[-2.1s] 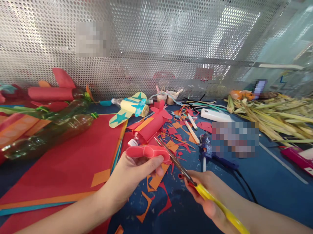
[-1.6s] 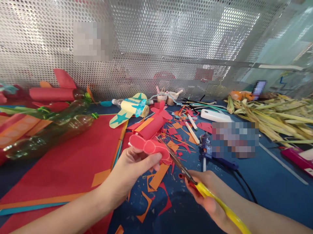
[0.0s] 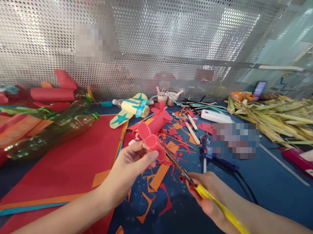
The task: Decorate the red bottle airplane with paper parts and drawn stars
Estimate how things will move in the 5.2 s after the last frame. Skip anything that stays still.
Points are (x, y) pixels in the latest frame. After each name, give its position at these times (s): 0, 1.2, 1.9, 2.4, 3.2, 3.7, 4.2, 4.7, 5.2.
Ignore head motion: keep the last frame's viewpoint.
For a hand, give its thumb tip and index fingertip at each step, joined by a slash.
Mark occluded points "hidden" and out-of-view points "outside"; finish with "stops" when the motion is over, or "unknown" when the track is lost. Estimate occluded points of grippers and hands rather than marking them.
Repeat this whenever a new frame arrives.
yellow and red scissors: (195, 185) (193, 185) (195, 188) (194, 189) (194, 189) (194, 188) (194, 189) (193, 188) (193, 169)
red paper propeller: (151, 141) (151, 140) (159, 150) (158, 150) (158, 152) (158, 151) (158, 150) (158, 150) (152, 141)
left hand: (160, 152)/(155, 161) (158, 147)/(156, 156) (165, 159)/(163, 169) (166, 160)/(166, 169) (166, 161)/(164, 171) (165, 159)/(161, 166) (165, 159)/(160, 168) (165, 157)/(159, 166) (160, 147)/(159, 155)
right hand: (201, 205)/(199, 200) (200, 206)/(200, 202) (212, 229)/(189, 201) (219, 219)/(189, 201) (210, 221)/(193, 204) outside/(189, 200) outside/(192, 201) (219, 222)/(190, 198) (189, 174)/(195, 184)

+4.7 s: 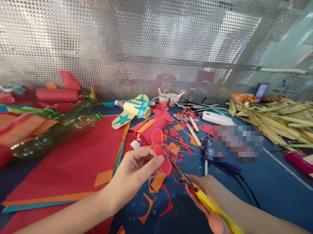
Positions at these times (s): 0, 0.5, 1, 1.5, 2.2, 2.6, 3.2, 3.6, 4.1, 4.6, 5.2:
yellow and red scissors: (195, 189) (195, 170) (180, 148) (181, 158) (179, 153) (178, 143) stops
red paper propeller: (160, 150) (154, 142) (160, 150) (167, 162) (174, 180) (170, 172) (170, 162) (167, 168) (165, 174) (163, 173) (164, 166)
red bottle airplane: (155, 124) (155, 124) (155, 124) (155, 124) (155, 124) (155, 124) (155, 124) (157, 132) (165, 139) (168, 144) (172, 157)
left hand: (167, 158)/(161, 167) (162, 148)/(161, 156) (164, 153)/(166, 169) (168, 162)/(168, 181) (173, 182)/(172, 191) (170, 172)/(168, 188) (140, 153)/(143, 141) (147, 159)/(150, 152) (156, 181)/(167, 163) (164, 175)/(166, 164) (165, 170)/(160, 155)
right hand: (221, 222)/(191, 199) (191, 175)/(197, 185) (184, 154)/(181, 148) (184, 155)/(187, 149) (183, 159)/(181, 147) (180, 158)/(174, 153) (180, 164)/(177, 165) (176, 168)/(173, 168) (175, 169)/(174, 173) (172, 169)/(173, 173) (181, 159)/(180, 157)

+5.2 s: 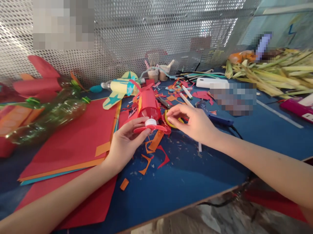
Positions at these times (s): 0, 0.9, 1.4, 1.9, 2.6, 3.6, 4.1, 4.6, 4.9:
red paper propeller: (152, 128) (158, 140) (157, 140) (156, 139) (152, 141) stops
blue glue gun: (207, 114) (207, 114) (204, 113) (201, 146) (183, 162) (182, 163) (180, 164) (182, 164) (179, 164)
left hand: (153, 130)/(148, 120) (157, 141)/(156, 127) (155, 142)/(156, 126) (155, 141)/(156, 124) stops
right hand: (169, 120)/(167, 118) (208, 113)/(206, 105) (212, 122)/(208, 117) (199, 151)/(201, 145) (193, 158)/(187, 159) (199, 164)/(189, 163) (195, 164)/(189, 164) (197, 165)/(190, 164) (196, 166)/(187, 164)

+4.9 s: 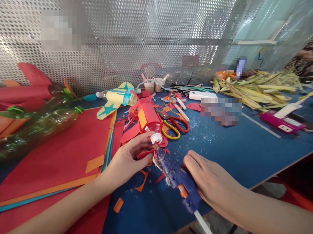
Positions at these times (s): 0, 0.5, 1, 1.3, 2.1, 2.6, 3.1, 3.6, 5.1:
red paper propeller: (150, 153) (152, 152) (154, 151) (154, 150) (153, 148) (151, 144) (150, 146) (145, 141) (149, 141)
red bottle airplane: (148, 117) (148, 117) (148, 117) (147, 116) (146, 116) (145, 116) (145, 117) (141, 116) (140, 117)
blue glue gun: (179, 178) (184, 176) (195, 166) (208, 133) (229, 148) stops
left hand: (153, 155)/(154, 135) (153, 154)/(154, 135) (152, 152)/(153, 135) (153, 152)/(153, 134) (155, 156)/(154, 134) (154, 154)/(153, 135) (153, 151)/(152, 136) (145, 143)/(144, 137) (149, 150)/(148, 133)
right hand: (195, 179)/(186, 178) (195, 176)/(192, 176) (203, 166)/(203, 168) (215, 141)/(213, 136) (162, 147)/(165, 149) (158, 142)/(164, 143) (157, 141)/(163, 142) (148, 140)/(152, 140) (153, 129)/(158, 140)

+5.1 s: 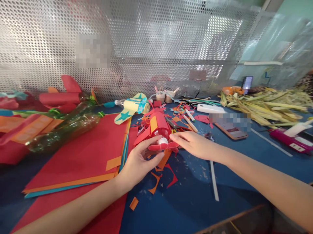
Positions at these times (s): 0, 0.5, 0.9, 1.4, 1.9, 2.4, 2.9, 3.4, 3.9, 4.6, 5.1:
yellow and red scissors: (174, 127) (174, 127) (174, 127) (174, 127) (174, 127) (174, 127) (174, 127) (174, 127) (174, 127) (180, 132) (183, 125)
red bottle airplane: (157, 124) (157, 124) (159, 122) (167, 119) (167, 123) (172, 126) (171, 128) (167, 129) (161, 127) (147, 123) (149, 124)
blue glue gun: (209, 137) (215, 148) (215, 140) (215, 139) (215, 137) stops
left hand: (164, 154)/(162, 138) (161, 146)/(156, 141) (160, 145)/(155, 138) (158, 155)/(164, 148) (157, 154)/(166, 148) (157, 155)/(161, 146) (158, 151)/(155, 144) (153, 143)/(149, 143) (145, 134)/(139, 131) (131, 125)/(125, 125) (134, 127)/(127, 126)
right hand: (169, 135)/(170, 146) (223, 156)/(219, 147) (223, 145)/(218, 140) (187, 123)/(180, 118) (179, 126)/(174, 120) (182, 117)/(178, 119) (180, 122)/(177, 118) (179, 123)/(175, 118) (178, 129)/(172, 118) (181, 138)/(181, 134) (183, 126)/(183, 123)

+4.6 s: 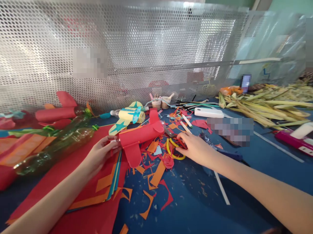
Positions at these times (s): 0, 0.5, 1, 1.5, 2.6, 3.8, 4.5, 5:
yellow and red scissors: (175, 144) (177, 136) (176, 140) stops
red bottle airplane: (139, 136) (141, 137) (142, 139) (143, 139) (149, 140) (147, 142) stops
cream white marker pen: (186, 129) (186, 129) (177, 126) (176, 116) (150, 171) (144, 188) (159, 183) (161, 184)
left hand: (123, 140)/(117, 139) (125, 142)/(119, 140) (127, 148)/(121, 143) (126, 145)/(125, 141) (130, 148)/(127, 146) (157, 187)/(160, 182) (158, 195)/(160, 200) (161, 197)/(160, 207)
right hand: (178, 148)/(178, 144) (180, 135)/(180, 131) (181, 129)/(181, 126) (186, 116)/(187, 114) (162, 180)/(150, 181) (162, 187)/(162, 184) (158, 192)/(164, 191) (159, 191)/(165, 192)

